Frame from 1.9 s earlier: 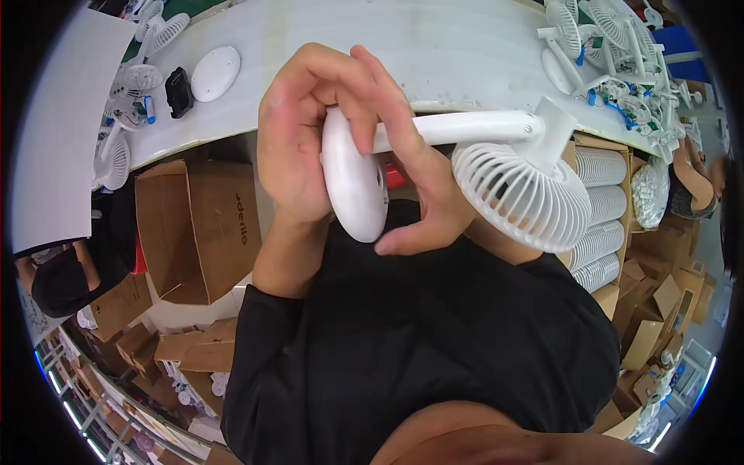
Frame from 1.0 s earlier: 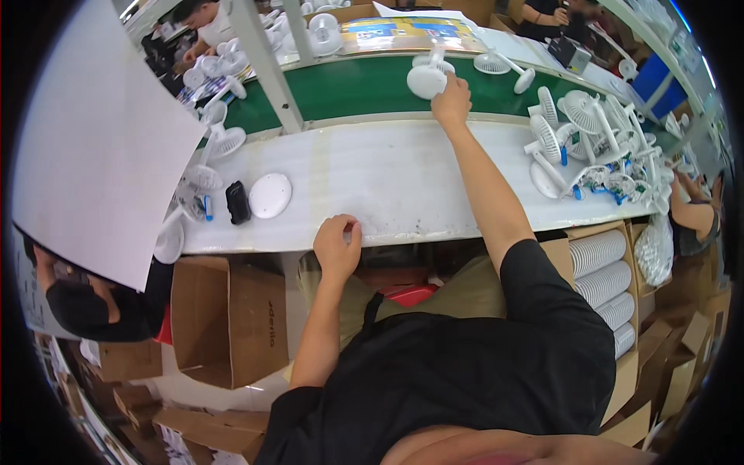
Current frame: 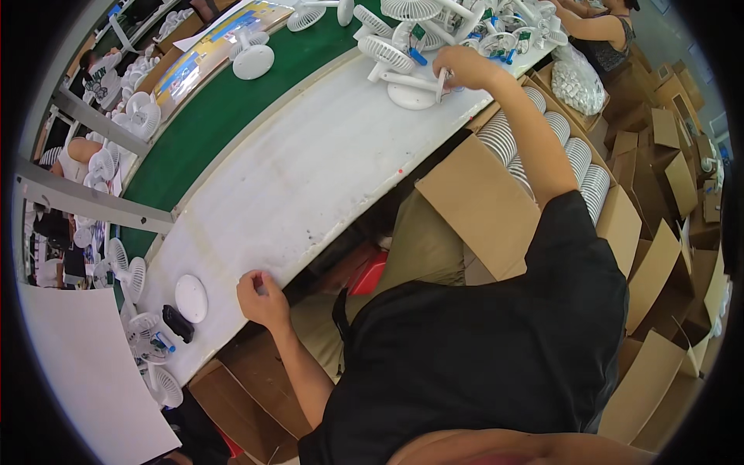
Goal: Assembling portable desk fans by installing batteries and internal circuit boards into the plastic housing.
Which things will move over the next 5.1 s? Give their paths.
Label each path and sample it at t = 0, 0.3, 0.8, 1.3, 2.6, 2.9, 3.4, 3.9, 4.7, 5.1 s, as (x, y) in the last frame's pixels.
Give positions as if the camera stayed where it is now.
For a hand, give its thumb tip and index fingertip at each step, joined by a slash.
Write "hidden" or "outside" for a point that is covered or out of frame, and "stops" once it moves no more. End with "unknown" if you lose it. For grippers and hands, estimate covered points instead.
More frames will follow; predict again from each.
white desk fan: (405, 70) (401, 74) (288, 205) (258, 244) (280, 258) (275, 259) (279, 247) (274, 224) (285, 220) (266, 220)
blue cylindrical battery: (437, 91) (425, 96) (315, 241) (287, 285) (306, 316) (300, 316) (299, 304) (303, 276) (272, 249) (251, 251)
left hand: (265, 277)/(262, 275) (264, 278)/(263, 277) (303, 257)/(251, 220) (260, 261)/(219, 232) (277, 255)/(263, 251) (268, 258)/(248, 253) (272, 252)/(258, 239) (271, 243)/(260, 231) (280, 241)/(266, 230) (264, 239)/(248, 229)
right hand: (447, 73)/(438, 65) (402, 55)/(399, 55) (273, 170)/(267, 162) (304, 239)/(285, 184) (288, 237)/(261, 226) (273, 242)/(261, 245) (271, 219)/(258, 223) (366, 206)/(364, 205) (317, 205)/(301, 192) (296, 197)/(277, 188)

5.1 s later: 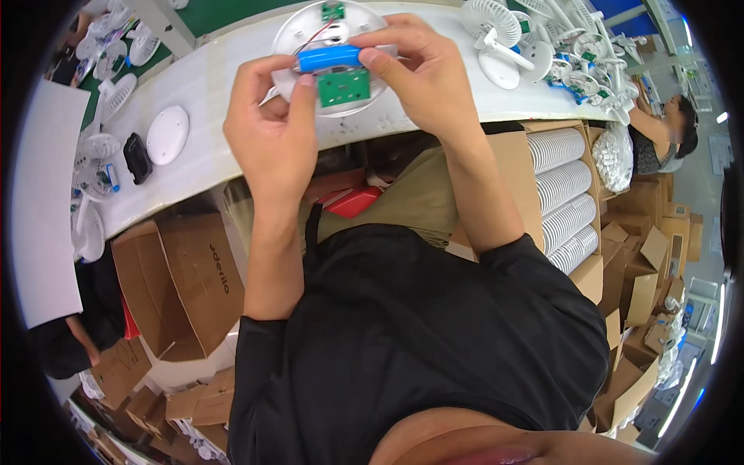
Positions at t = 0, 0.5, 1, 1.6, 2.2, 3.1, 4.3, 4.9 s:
white desk fan: (331, 60) (313, 64) (309, 73) (302, 81) (311, 95) (315, 84) (313, 113) (338, 133)
round white base cover: (499, 69) (499, 69) (491, 68) (487, 89) (493, 116) (341, 101) (320, 144) (280, 179)
blue cylindrical battery: (329, 58) (313, 68) (309, 74) (298, 86) (310, 100) hidden hidden hidden
left hand: (307, 83)/(299, 61) (276, 90)/(271, 74) (261, 89)/(261, 74) (256, 98)/(233, 62) (263, 110)/(239, 77) (289, 129)/(266, 94) (279, 173)/(274, 140) (198, 148)/(250, 140)
right hand: (367, 64)/(356, 44) (357, 83)/(340, 53) (491, 76)/(508, 80) (489, 101)/(504, 83) (495, 117)/(511, 100) (367, 103)/(382, 46) (330, 160)/(317, 122) (306, 187)/(278, 129)

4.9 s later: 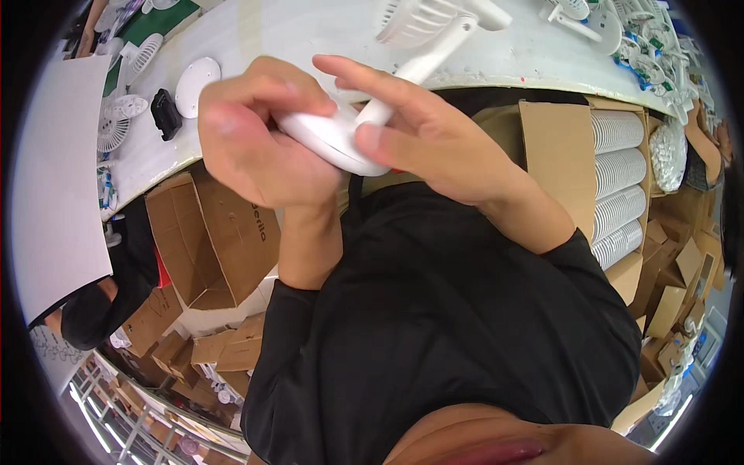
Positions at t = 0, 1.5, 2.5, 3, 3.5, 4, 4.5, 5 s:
white desk fan: (398, 87) (403, 120) (424, 135) (422, 148) (421, 124) (464, 135) outside outside
round white base cover: (325, 149) (319, 190) (343, 200) (334, 212) (341, 213) (360, 219) (369, 34) outside
left hand: (220, 106)/(286, 93) (180, 176)/(308, 155) (224, 135)/(327, 141) (247, 178)/(341, 144) (189, 177)/(332, 155) (212, 194)/(364, 169) (271, 40)/(301, 36) (314, 73)/(312, 71)
right hand: (355, 148)/(323, 79) (349, 217)/(294, 110) (350, 203)/(304, 110) (377, 229)/(323, 128) (368, 232)/(322, 68) (390, 268)/(340, 94) (374, 70)/(358, 5) outside

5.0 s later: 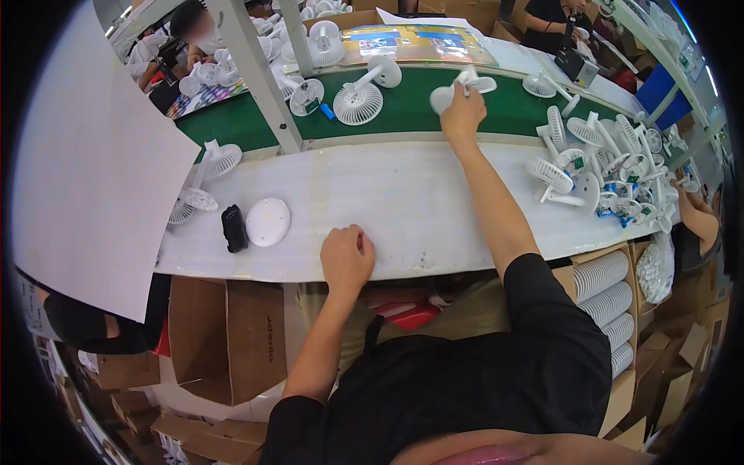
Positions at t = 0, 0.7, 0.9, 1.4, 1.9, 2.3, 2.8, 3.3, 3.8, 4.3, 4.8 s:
white desk fan: (460, 91) (526, 148) stops
white desk fan: (365, 92) (396, 114) (422, 172) (431, 223) (423, 258) (402, 259) (406, 253) (442, 235) (460, 248) (446, 236) (375, 241)
round white base cover: (443, 101) (522, 150) stops
blue cylindrical battery: hidden hidden (473, 239) (438, 267) (436, 307) (426, 308) (430, 302) (459, 284) (504, 234) (445, 229) (377, 249)
left hand: (362, 240)/(360, 238) (372, 246)/(369, 241) (389, 236)/(385, 213) (402, 228)/(402, 200) (405, 265)/(403, 253) (388, 262)/(376, 244) (387, 253)/(386, 242) (409, 244)/(408, 235) (435, 260)/(432, 251) (429, 241)/(417, 238) (351, 248)/(342, 246)
right hand: (442, 108)/(442, 86) (419, 128)/(424, 128) (425, 221)/(424, 211) (459, 224)/(454, 204) (447, 252)/(444, 231) (409, 250)/(396, 241) (410, 242)/(402, 236) (485, 277)/(484, 272) (506, 259)/(519, 240) (465, 235)/(462, 219) (406, 260)/(387, 242)

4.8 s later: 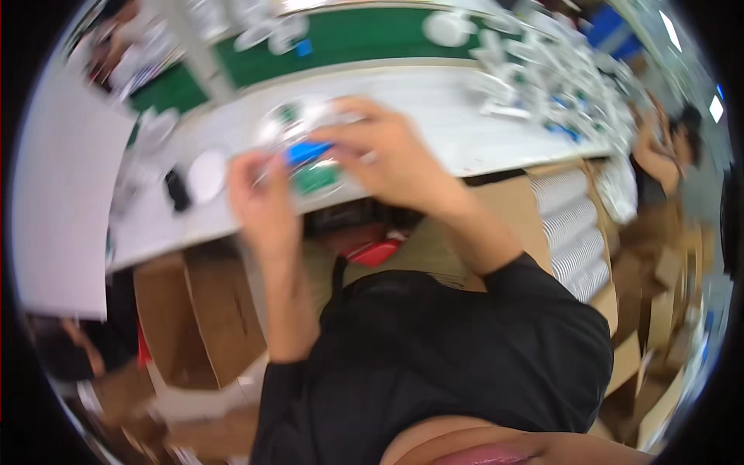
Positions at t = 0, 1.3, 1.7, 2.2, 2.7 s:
white desk fan: (305, 145) (231, 316) (196, 239) (278, 137) (289, 147)
round white base cover: (208, 176) (212, 183) (274, 127) (407, 113) (367, 111)
blue cylindrical battery: (307, 152) (227, 316) (188, 247) (272, 135) (284, 150)
left hand: (281, 157)/(271, 158) (214, 327)/(204, 329) (164, 264)/(152, 265) (242, 151)/(233, 148) (248, 179)/(239, 164)
right hand: (339, 158)/(315, 139) (207, 184)/(215, 153) (286, 128)/(285, 104) (410, 125)/(409, 93) (377, 126)/(378, 93)

